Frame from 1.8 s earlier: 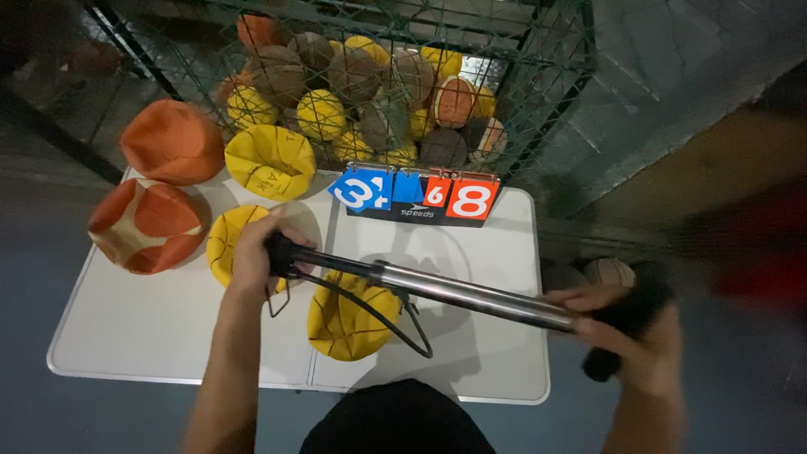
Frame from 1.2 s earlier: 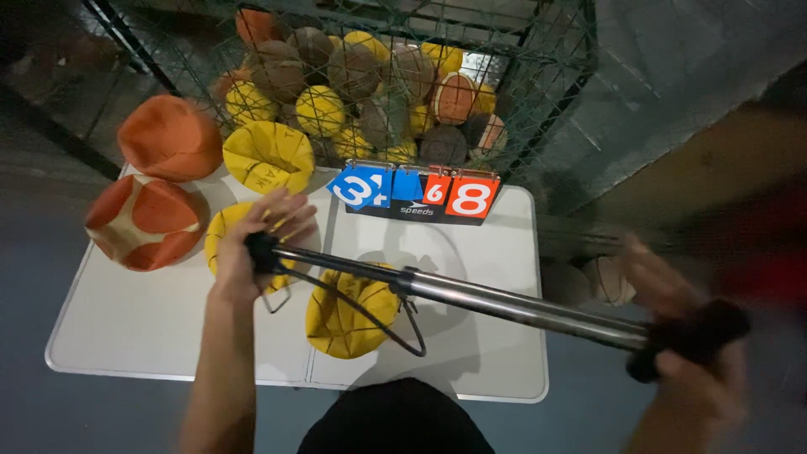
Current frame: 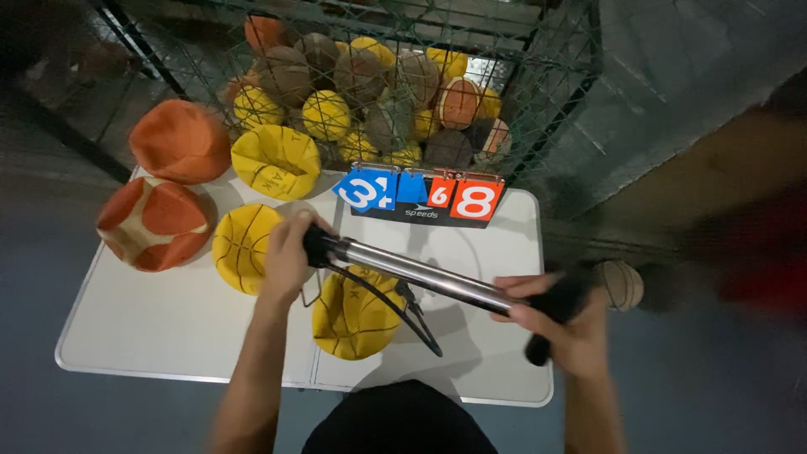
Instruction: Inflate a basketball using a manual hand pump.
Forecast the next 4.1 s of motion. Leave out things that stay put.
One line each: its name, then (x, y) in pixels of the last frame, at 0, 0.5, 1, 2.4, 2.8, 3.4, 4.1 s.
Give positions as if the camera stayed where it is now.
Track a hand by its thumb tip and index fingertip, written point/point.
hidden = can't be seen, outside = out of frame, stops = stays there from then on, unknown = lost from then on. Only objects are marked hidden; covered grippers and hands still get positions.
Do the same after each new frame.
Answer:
silver and black hand pump: (426, 276) (517, 293) (453, 291) (531, 304) (444, 292) (417, 284) (525, 308)
left hand: (305, 211)/(327, 230) (259, 214)/(275, 222) (290, 216)/(323, 179) (254, 216)/(282, 224) (272, 216)/(320, 182) (316, 220)/(336, 242) (247, 217)/(269, 229)
right hand: (514, 312)/(516, 295) (653, 326)/(646, 303) (573, 276)/(582, 230) (683, 353)/(670, 304) (546, 291)/(544, 230) (504, 317)/(497, 298) (688, 325)/(705, 296)

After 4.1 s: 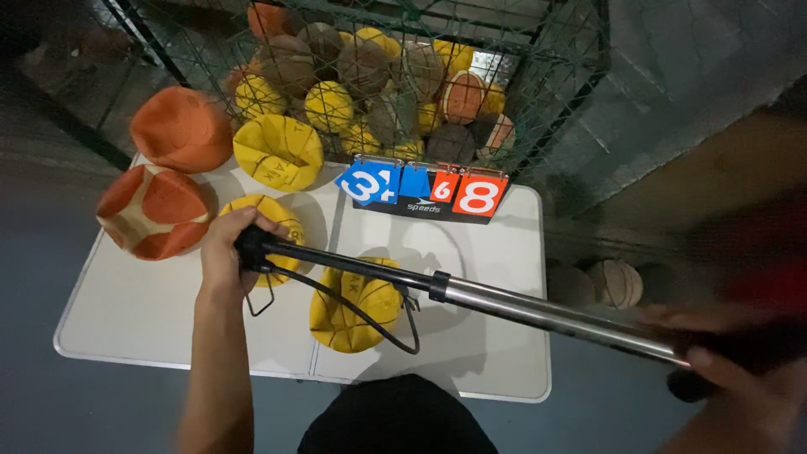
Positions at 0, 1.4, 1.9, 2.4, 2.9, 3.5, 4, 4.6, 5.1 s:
silver and black hand pump: (532, 311) (463, 298) (513, 311) (433, 287) (436, 282) (532, 314) (433, 295) (421, 289) (524, 315)
left hand: (253, 212)/(275, 224) (281, 212)/(302, 234) (273, 211)/(294, 205) (321, 206)/(355, 210) (317, 203)/(337, 228) (256, 204)/(277, 221) (314, 215)/(331, 183) (319, 221)/(337, 236) (263, 219)/(282, 226)
right hand: (698, 333)/(716, 304) (590, 344)/(587, 320) (667, 361)/(704, 324) (513, 339)/(510, 284) (529, 324)/(525, 305) (707, 352)/(716, 327) (524, 382)/(532, 282) (508, 329)/(501, 306) (707, 379)/(670, 351)

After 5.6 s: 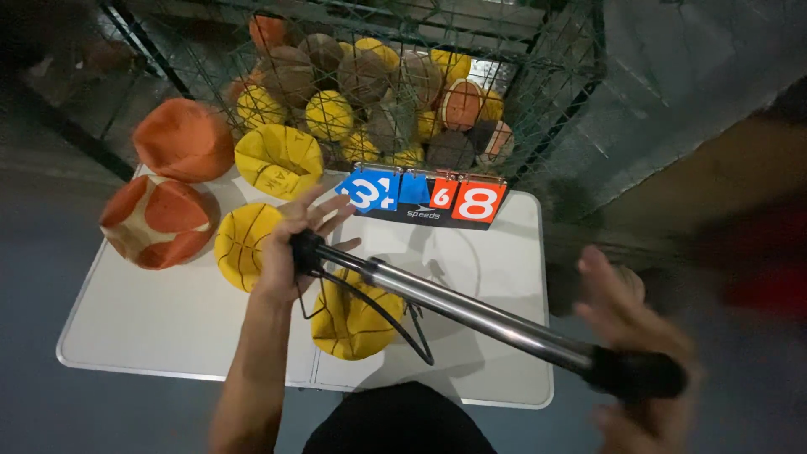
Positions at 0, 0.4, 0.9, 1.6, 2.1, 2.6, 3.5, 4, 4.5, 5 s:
silver and black hand pump: (467, 308) (433, 289) (445, 293) (490, 322) (416, 288) (421, 293) (462, 314) (419, 289) (430, 292) (509, 314)
left hand: (303, 220)/(325, 188) (333, 218)/(366, 212) (312, 214)/(331, 235) (282, 221)/(309, 192) (314, 217)/(344, 206) (308, 219)/(331, 242) (291, 214)/(316, 193) (321, 211)/(357, 228) (309, 215)/(334, 242) (244, 215)/(269, 234)
right hand: (605, 416)/(604, 313) (502, 336)/(503, 287) (540, 338)/(542, 321) (634, 309)/(638, 270) (493, 341)/(489, 287) (497, 335)/(494, 317) (576, 315)/(597, 257) (479, 332)/(481, 295) (506, 339)/(507, 318) (647, 355)/(633, 331)

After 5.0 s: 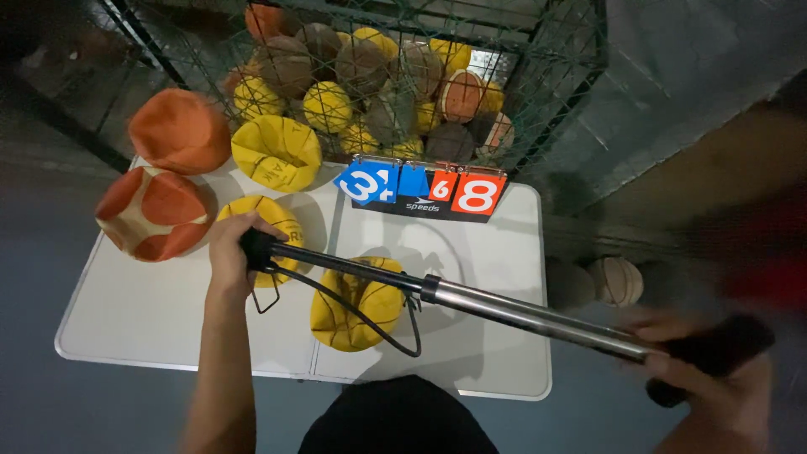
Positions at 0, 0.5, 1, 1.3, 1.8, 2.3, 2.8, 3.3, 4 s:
silver and black hand pump: (514, 314) (488, 309) (431, 300) (424, 295) (505, 313) (504, 311) (428, 289) (431, 279) (525, 309)
left hand: (248, 211)/(273, 230) (280, 207)/(320, 206) (305, 213)/(357, 216) (312, 213)/(347, 233) (234, 195)/(275, 221) (278, 203)/(313, 197) (295, 187)/(352, 198) (332, 205)/(347, 225) (290, 218)/(315, 195)
right hand: (654, 358)/(640, 333) (633, 339)/(641, 308) (498, 340)/(493, 292) (499, 331)/(496, 315) (632, 357)/(625, 341) (668, 362)/(678, 321) (504, 332)/(506, 292) (514, 323)/(518, 298) (695, 303)/(703, 287)

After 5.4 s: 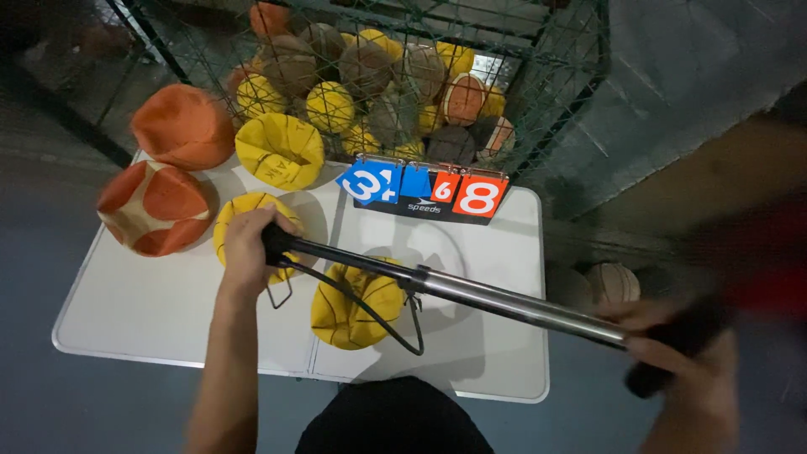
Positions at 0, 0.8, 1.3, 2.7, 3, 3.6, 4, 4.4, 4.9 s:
silver and black hand pump: (504, 303) (427, 285) (418, 282) (428, 289) (422, 280) (523, 308) (464, 304) (434, 284) (430, 285)
left hand: (273, 206)/(291, 230) (325, 211)/(339, 175) (314, 207)/(336, 235) (330, 211)/(357, 232) (323, 211)/(334, 234) (259, 210)/(283, 227) (307, 219)/(320, 191) (329, 215)/(355, 199) (325, 215)/(348, 236)
right hand: (627, 338)/(627, 324) (514, 357)/(516, 275) (495, 323)/(491, 304) (491, 329)/(489, 298) (497, 315)/(492, 297) (645, 344)/(636, 329) (602, 315)/(613, 270) (508, 335)/(506, 286) (519, 324)/(516, 306)

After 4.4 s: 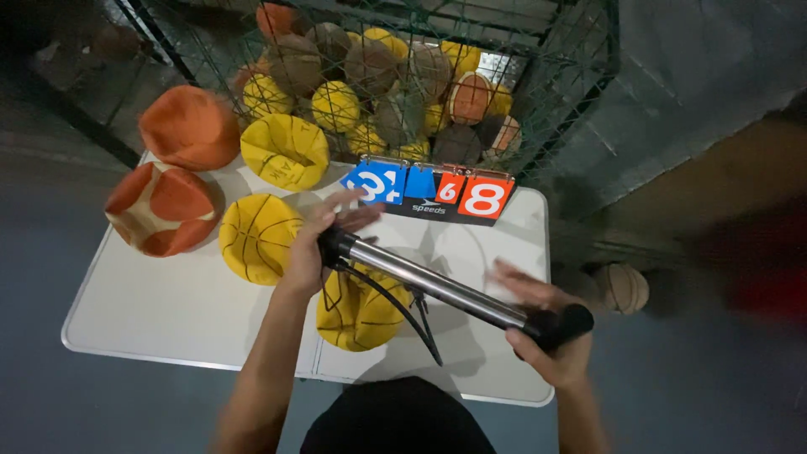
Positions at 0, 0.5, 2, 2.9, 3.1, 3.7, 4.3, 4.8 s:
silver and black hand pump: (438, 285) (434, 285) (430, 289) (511, 307) (462, 301) (429, 283) (500, 305) (474, 315)
left hand: (333, 215)/(359, 198) (329, 214)/(352, 236) (331, 208)/(354, 235) (270, 210)/(289, 195) (312, 214)/(321, 181) (320, 206)/(346, 230) (261, 203)/(284, 225) (248, 198)/(298, 181)
right hand: (512, 337)/(511, 287) (524, 326)/(521, 308) (494, 333)/(494, 313) (665, 333)/(704, 293) (610, 347)/(613, 262) (491, 319)/(486, 295) (623, 349)/(616, 325) (601, 316)/(618, 255)

